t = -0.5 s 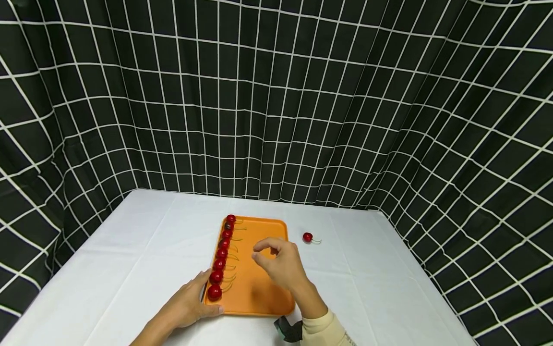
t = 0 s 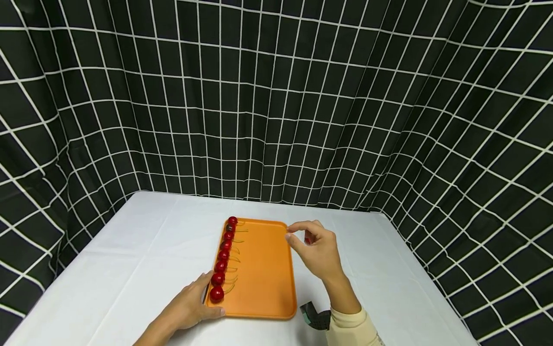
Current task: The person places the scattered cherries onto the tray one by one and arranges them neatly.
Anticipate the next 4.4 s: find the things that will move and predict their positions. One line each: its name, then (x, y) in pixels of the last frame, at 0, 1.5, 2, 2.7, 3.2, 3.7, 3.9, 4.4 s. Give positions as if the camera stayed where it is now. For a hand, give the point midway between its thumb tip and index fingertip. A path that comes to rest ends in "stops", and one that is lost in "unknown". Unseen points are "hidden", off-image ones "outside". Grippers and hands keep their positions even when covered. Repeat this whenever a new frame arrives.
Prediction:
red cherry with stem: (309, 239) (309, 239) (310, 239) (322, 233) (316, 237) (300, 241) (292, 244) (264, 253)
right hand: (293, 235) (324, 239) (322, 246) (334, 238) (331, 241) (316, 244) (308, 246) (281, 256)

